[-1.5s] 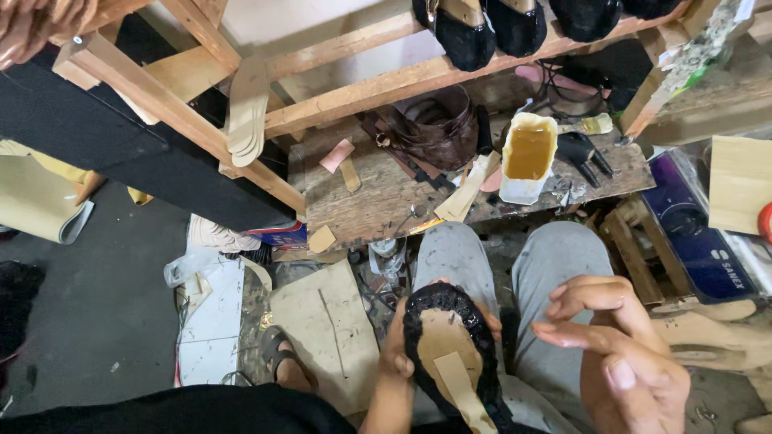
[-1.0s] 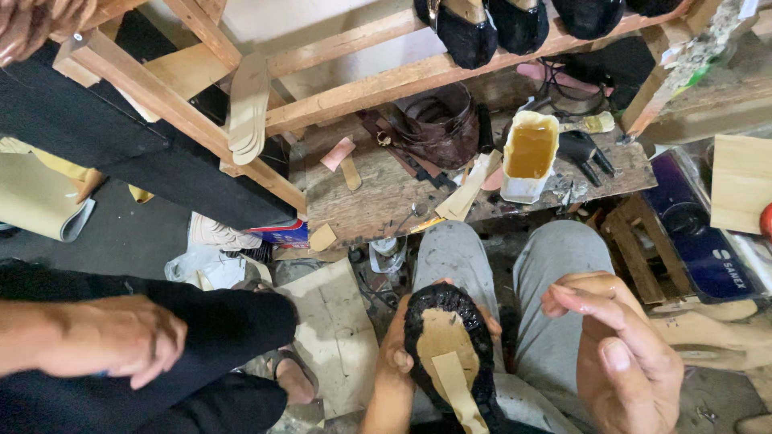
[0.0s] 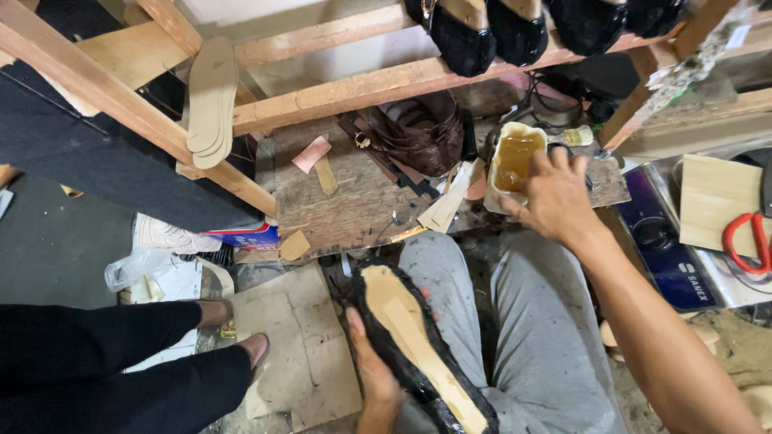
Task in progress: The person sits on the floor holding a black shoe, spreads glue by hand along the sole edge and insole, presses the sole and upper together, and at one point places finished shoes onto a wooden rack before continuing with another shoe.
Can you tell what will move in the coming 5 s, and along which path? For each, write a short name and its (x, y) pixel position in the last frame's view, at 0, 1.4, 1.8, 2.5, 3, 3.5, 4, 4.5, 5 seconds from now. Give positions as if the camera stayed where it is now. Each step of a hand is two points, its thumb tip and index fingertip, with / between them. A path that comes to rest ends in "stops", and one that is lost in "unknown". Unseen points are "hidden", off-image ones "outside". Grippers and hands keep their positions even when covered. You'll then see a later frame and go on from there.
black shoe with tan insole board: (420, 350) (430, 381) (445, 365) (460, 363) (464, 367) (468, 372) (472, 381) (482, 392) (482, 384)
left hand: (342, 316)/(393, 289) (404, 366)/(407, 285) (415, 336)/(421, 271) (413, 340)/(436, 266) (418, 339)/(440, 271) (425, 338)/(445, 277) (429, 359)/(443, 278) (441, 366)/(452, 289) (413, 332)/(463, 293)
right hand: (498, 203)/(523, 190) (487, 375)/(441, 312) (485, 366)/(447, 309) (492, 368)/(464, 314) (492, 387)/(467, 332) (487, 394)/(465, 352) (500, 380)/(486, 344) (504, 387)/(487, 346) (567, 406)/(522, 390)

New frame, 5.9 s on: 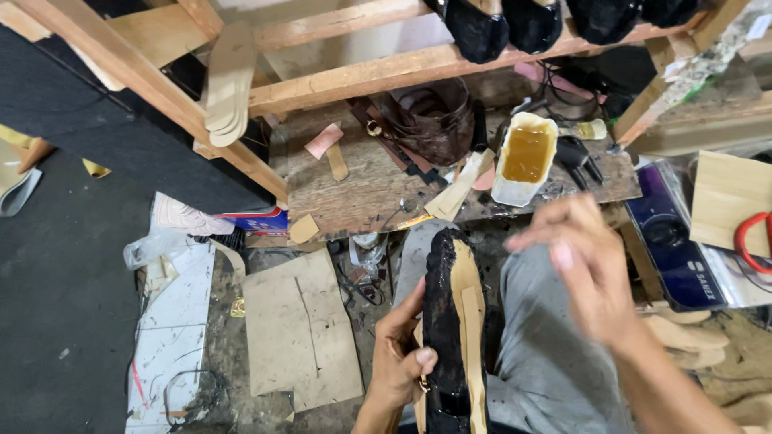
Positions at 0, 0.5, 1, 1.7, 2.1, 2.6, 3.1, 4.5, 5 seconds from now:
black shoe with tan insole board: (455, 333) (462, 341) (460, 341) (453, 339) (455, 340) (444, 329) (414, 314) (468, 334) (470, 338)
left hand: (430, 350)/(426, 284) (445, 366)/(437, 286) (439, 364)/(434, 284) (432, 359)/(433, 282) (433, 366)/(437, 285) (439, 348)/(424, 269) (363, 307)/(431, 283) (447, 351)/(446, 283) (445, 346)/(450, 283)
right hand: (556, 254)/(521, 247) (555, 356)/(480, 307) (512, 373)/(471, 307) (490, 356)/(469, 309) (495, 345)/(466, 304) (524, 361)/(490, 330) (518, 193)/(527, 157) (529, 377)/(495, 304) (527, 365)/(495, 308)

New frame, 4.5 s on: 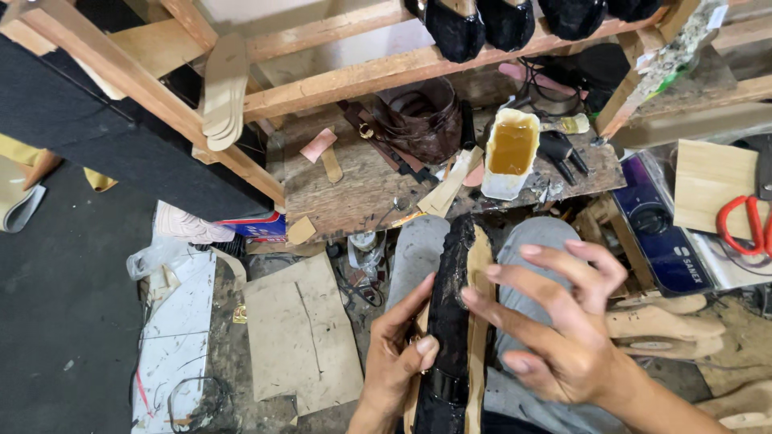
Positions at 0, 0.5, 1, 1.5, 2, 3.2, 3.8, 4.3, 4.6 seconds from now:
black shoe with tan insole board: (454, 328) (455, 332) (455, 336) (450, 338) (449, 336) (454, 337) (454, 336) (443, 324) (435, 321)
left hand: (432, 344)/(432, 281) (430, 339)/(437, 280) (428, 335)/(440, 281) (424, 324)/(438, 278) (421, 321)/(436, 276) (426, 335)/(442, 285) (424, 327)/(444, 280) (430, 313)/(414, 278) (388, 314)/(423, 288)
right hand: (501, 359)/(473, 294) (501, 349)/(472, 298) (491, 353)/(466, 299) (484, 350)/(464, 299) (478, 387)/(456, 344) (490, 339)/(465, 304) (476, 344)/(458, 311) (530, 180)/(526, 162) (502, 179)/(515, 158)

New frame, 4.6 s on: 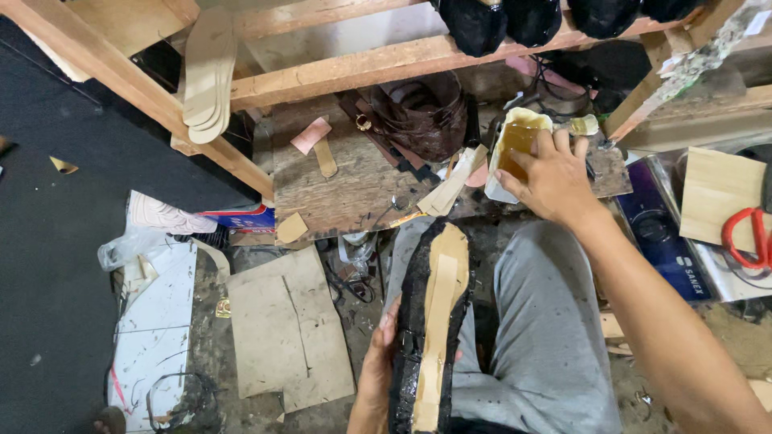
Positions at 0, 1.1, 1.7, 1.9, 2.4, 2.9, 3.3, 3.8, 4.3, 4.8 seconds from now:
black shoe with tan insole board: (431, 328) (462, 341) (461, 341) (459, 338) (464, 337) (466, 338) (465, 340) (465, 342) (456, 338) (449, 333)
left hand: (383, 322)/(417, 292) (429, 347)/(448, 285) (427, 341)/(446, 281) (426, 339)/(446, 279) (429, 335)/(448, 278) (437, 331)/(451, 278) (432, 345)/(447, 286) (433, 366)/(450, 295) (413, 353)/(442, 289) (384, 322)/(445, 289)
right hand: (501, 178)/(515, 156) (498, 339)/(481, 286) (492, 352)/(479, 303) (491, 383)/(472, 337) (496, 397)/(474, 354) (496, 410)/(471, 371) (496, 376)/(476, 335) (506, 334)/(493, 294) (509, 347)/(496, 304) (530, 256)/(552, 180)

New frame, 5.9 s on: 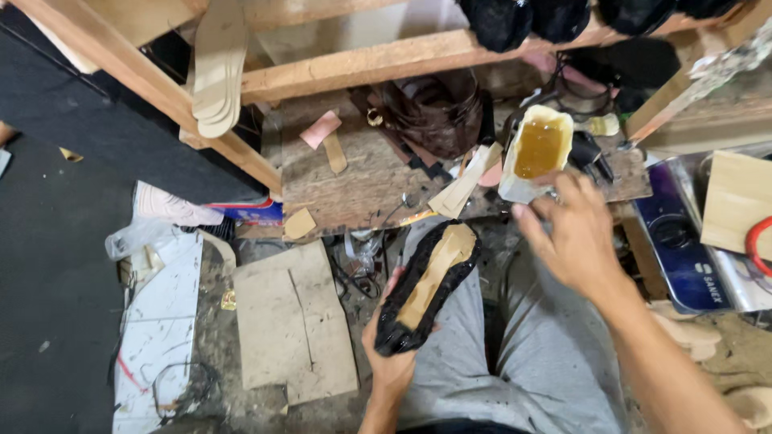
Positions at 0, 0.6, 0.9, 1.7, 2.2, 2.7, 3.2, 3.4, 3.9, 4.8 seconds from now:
right hand: (521, 220)/(527, 209) (481, 309)/(442, 278) (477, 303)/(437, 298) (491, 254)/(465, 227) (503, 254)/(463, 225) (499, 249)/(467, 221) (479, 285)/(442, 255) (482, 305)/(445, 272) (501, 265)/(465, 225) (570, 180)/(544, 144)

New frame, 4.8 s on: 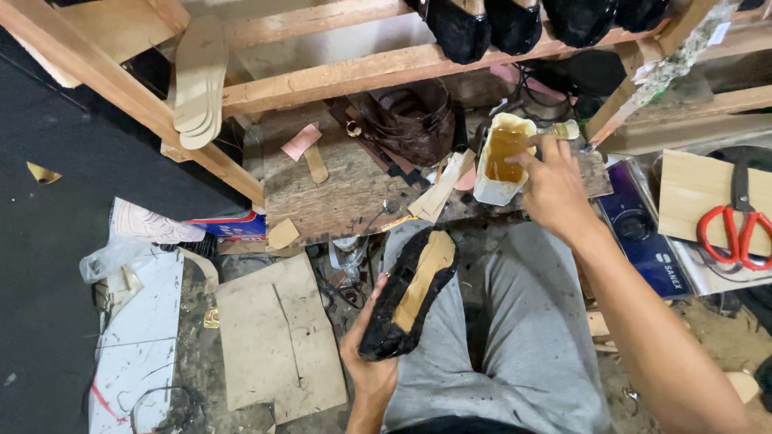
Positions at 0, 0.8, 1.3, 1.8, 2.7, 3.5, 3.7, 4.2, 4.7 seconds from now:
black shoe with tan insole board: (410, 294) (439, 296) (442, 307) (443, 308) (443, 307) (443, 309) (444, 312) (447, 319) (449, 325)
left hand: (400, 319)/(380, 284) (423, 342)/(414, 318) (420, 355)/(419, 334) (426, 354)/(421, 335) (435, 346)/(419, 323) (440, 340)/(419, 307) (439, 341)/(421, 306) (445, 345)/(426, 304) (448, 347)/(430, 305)
right hand: (536, 185)/(511, 153) (505, 358)/(446, 287) (503, 359)/(466, 294) (486, 371)/(462, 321) (495, 396)/(460, 330) (497, 402)/(454, 345) (499, 403)/(454, 344) (494, 400)/(455, 349) (506, 400)/(452, 349)

